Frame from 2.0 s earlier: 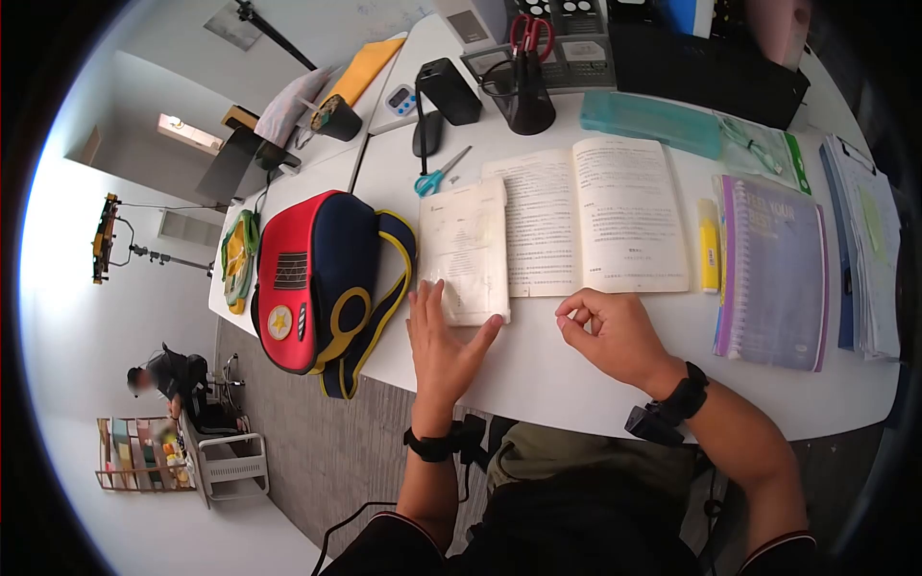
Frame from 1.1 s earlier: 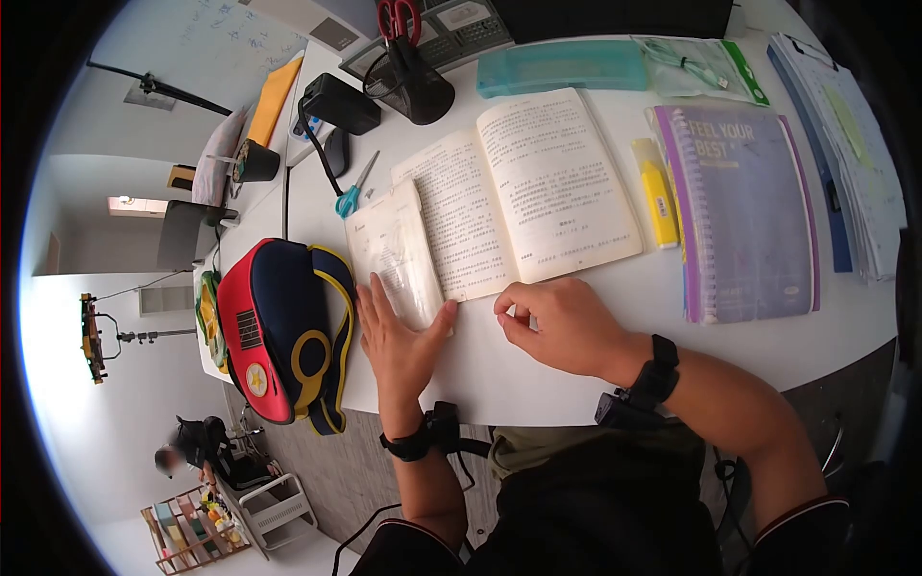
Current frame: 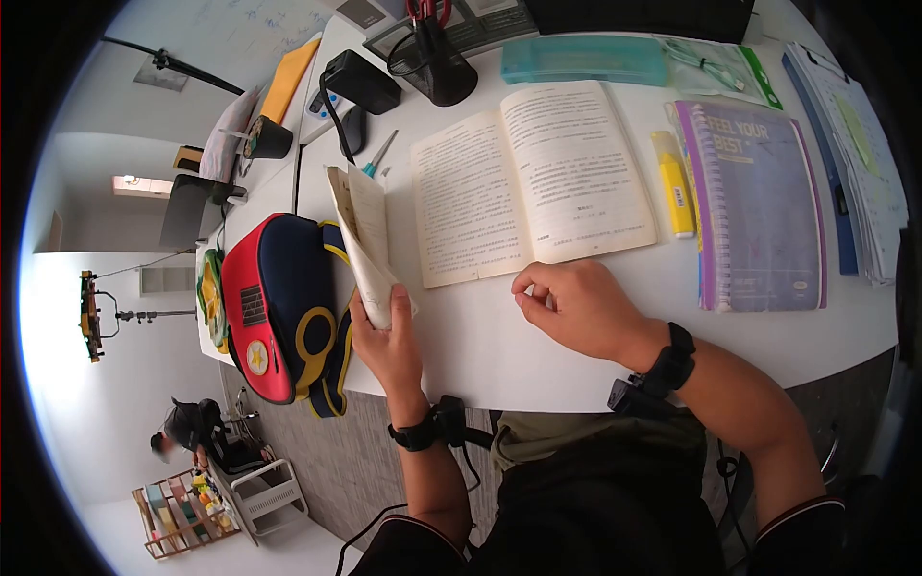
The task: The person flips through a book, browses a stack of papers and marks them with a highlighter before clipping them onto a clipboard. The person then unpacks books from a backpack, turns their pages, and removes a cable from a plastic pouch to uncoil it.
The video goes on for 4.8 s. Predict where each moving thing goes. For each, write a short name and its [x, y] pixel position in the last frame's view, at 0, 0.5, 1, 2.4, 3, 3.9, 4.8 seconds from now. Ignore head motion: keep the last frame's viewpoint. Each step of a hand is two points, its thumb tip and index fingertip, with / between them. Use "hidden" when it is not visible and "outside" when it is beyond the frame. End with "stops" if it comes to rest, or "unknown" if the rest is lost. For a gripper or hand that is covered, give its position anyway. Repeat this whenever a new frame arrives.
worn cream paperback book: [367, 240] [361, 243] [363, 245] [405, 253] [416, 256] [322, 252] [371, 257]
left hand: [399, 286]/[377, 281] [382, 288]/[381, 287] [380, 289]/[383, 287] [394, 289]/[387, 287] [417, 309]/[372, 302] [308, 302]/[306, 300] [587, 273]/[589, 287]

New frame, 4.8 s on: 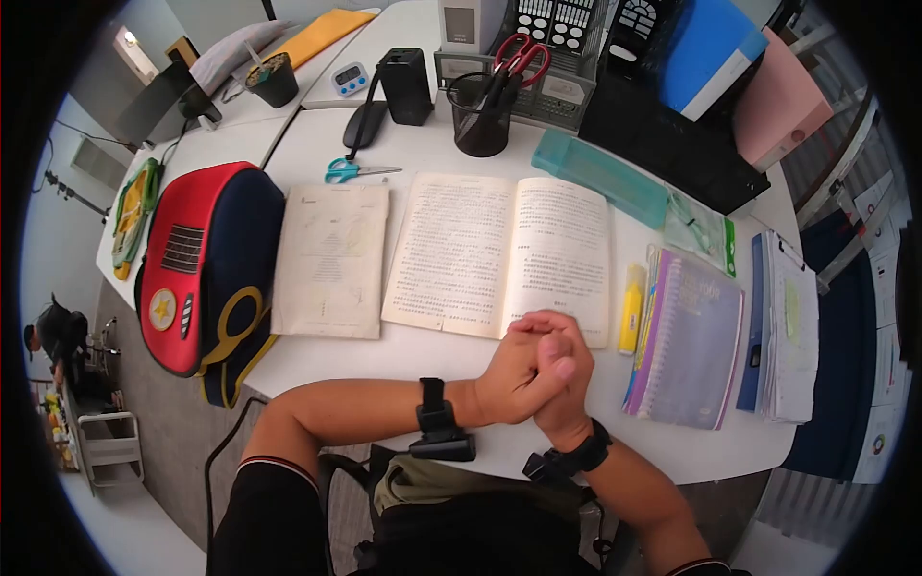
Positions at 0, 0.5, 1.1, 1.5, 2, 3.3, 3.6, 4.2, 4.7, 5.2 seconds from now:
left hand: [574, 366]/[559, 375] [565, 375]/[548, 381] [566, 374]/[555, 380] [565, 373]/[555, 382] [563, 367]/[552, 380] [572, 376]/[559, 394] [579, 370]/[543, 395] [586, 376]/[545, 395] stops
right hand: [549, 341]/[532, 317] [535, 344]/[519, 332] [537, 342]/[519, 329] [537, 341]/[519, 329] [538, 340]/[516, 335] [589, 398]/[588, 357] [646, 366]/[665, 284] [657, 325]/[693, 263] [656, 325]/[689, 265] [674, 299]/[689, 259]

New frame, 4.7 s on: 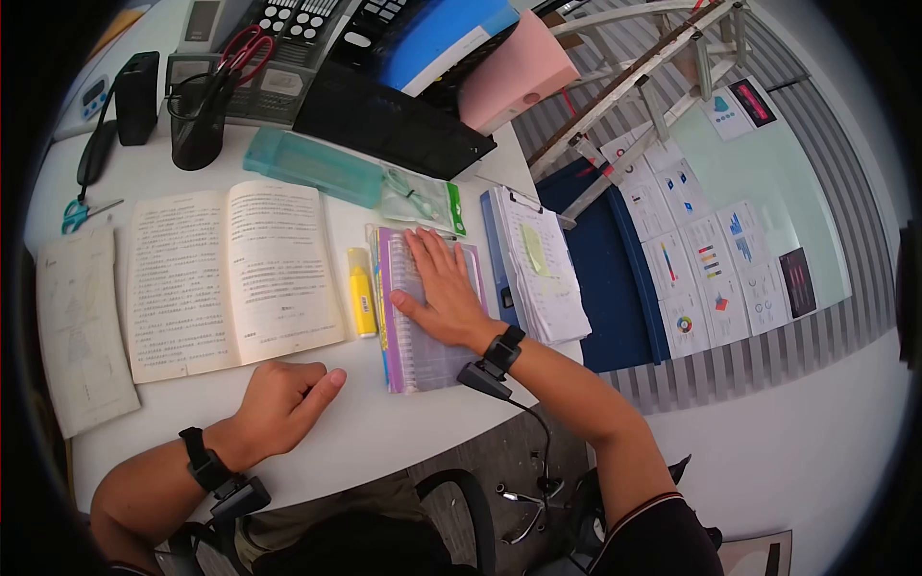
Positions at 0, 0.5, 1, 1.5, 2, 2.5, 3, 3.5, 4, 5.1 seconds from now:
clear plastic pouch with green top: [422, 200] [422, 200] [421, 198] [435, 192] [358, 163] [202, 255] [227, 269] [241, 280] [232, 296] [295, 344]
mint green USB cable: [413, 197] [413, 197] [415, 195] [427, 191] [346, 163] [186, 238] [215, 252] [228, 264] [223, 263] [297, 344]
left hand: [339, 376]/[309, 406] [341, 378]/[312, 404] [338, 382]/[311, 404] [340, 386]/[318, 399] [345, 390]/[316, 410] [243, 338]/[215, 313] [255, 366]/[233, 334] [244, 354]/[237, 355] [219, 370]/[222, 368] [251, 422]/[247, 407]
right hand: [391, 300]/[413, 234] [402, 270]/[412, 229] [431, 201]/[467, 203] [467, 203]/[468, 207] [429, 206]/[417, 189] [239, 305]/[229, 295] [256, 341]/[249, 334] [257, 344]/[259, 350] [254, 364]/[259, 369] [357, 298]/[312, 276]

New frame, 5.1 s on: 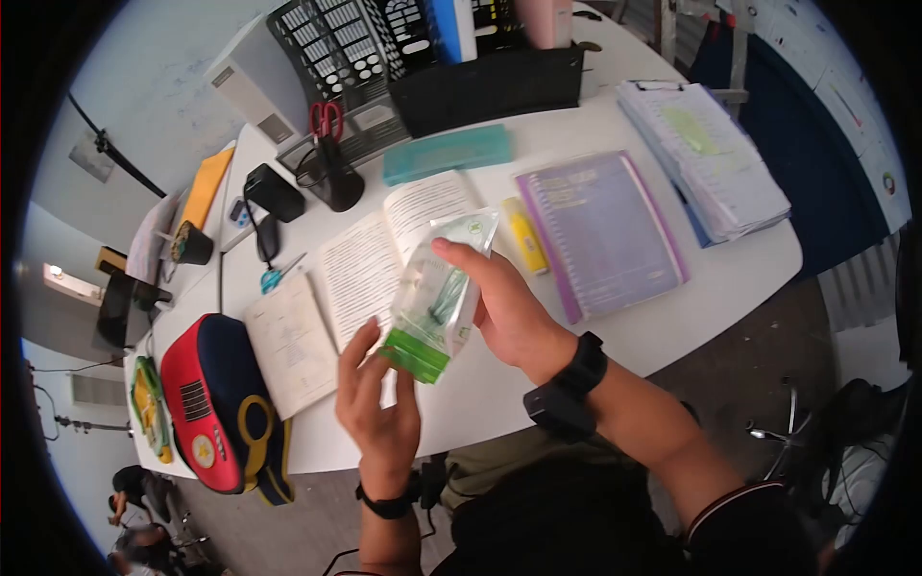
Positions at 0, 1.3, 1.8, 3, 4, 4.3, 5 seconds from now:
clear plastic pouch with green top: [438, 295] [569, 120] stops
mint green USB cable: [444, 295] [395, 253] [402, 263] [398, 260] [385, 282] [391, 283] [394, 285]
small black elastic band: hidden [413, 253] [388, 259] [340, 268] stops
left hand: [400, 361]/[392, 349] [392, 272]/[384, 257] [363, 268]/[357, 266] [375, 262]/[388, 249] [384, 280]/[370, 233] [363, 279]/[358, 235] [362, 264]/[369, 250]
right hand: [449, 241]/[427, 239] [409, 272]/[405, 243] [428, 269]/[413, 249] [424, 244]/[411, 252] [403, 299]/[403, 277] [413, 271]/[416, 274] [434, 236]/[432, 271]

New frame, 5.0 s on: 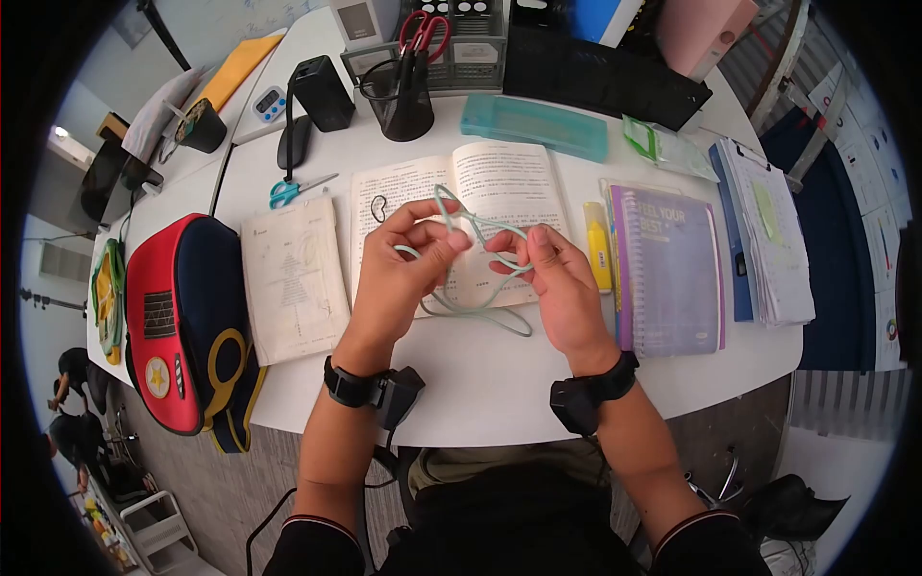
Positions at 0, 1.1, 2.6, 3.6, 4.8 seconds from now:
mint green USB cable: [473, 264] [496, 243] [472, 301] [587, 356] [485, 340]
left hand: [442, 224]/[448, 207] [338, 206]/[361, 179] [145, 310]/[152, 258] [587, 381]/[574, 370] [371, 281]/[478, 236]
right hand: [545, 225]/[522, 263] [667, 209]/[631, 200] [805, 161]/[807, 195] [676, 229]/[596, 241] [447, 365]/[464, 333]

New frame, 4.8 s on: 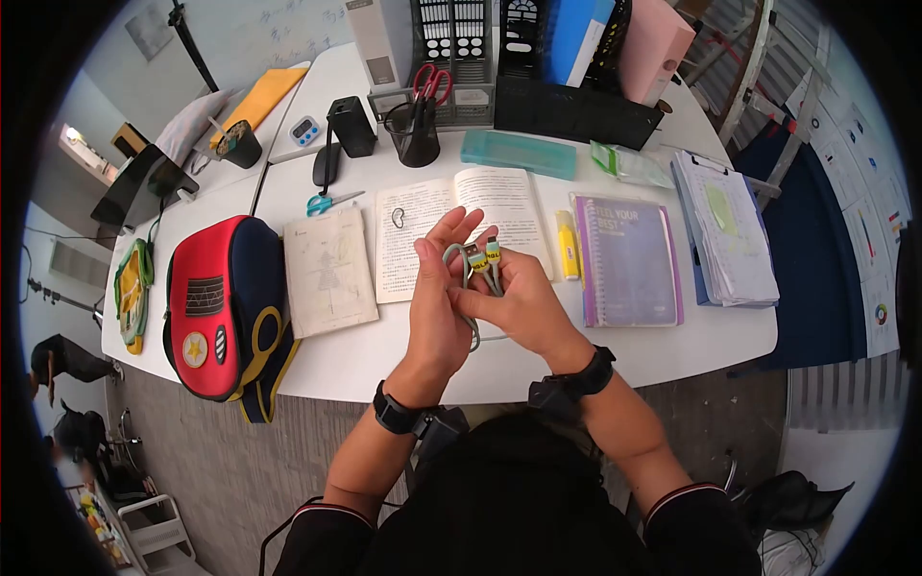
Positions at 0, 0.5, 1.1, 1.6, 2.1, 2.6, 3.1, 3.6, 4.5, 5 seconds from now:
mint green USB cable: [473, 281] [521, 266] [488, 286] [478, 277] [493, 253] [524, 252] [458, 249] [452, 259] [495, 268] [450, 281]
left hand: [408, 237]/[468, 219] [515, 296]/[503, 260] [422, 261]/[441, 283] [427, 224]/[469, 225] [472, 272]/[456, 187] [500, 283]/[482, 252] [430, 248]/[443, 242] [359, 231]/[394, 265] [347, 241]/[371, 254] [410, 234]/[435, 233]
right hand: [449, 300]/[460, 283] [537, 222]/[502, 255] [558, 193]/[562, 228] [443, 277]/[449, 263] [464, 245]/[458, 251] [520, 211]/[515, 242] [499, 244]/[470, 245] [501, 248]/[480, 249] [505, 227]/[478, 264] [482, 247]/[465, 270]

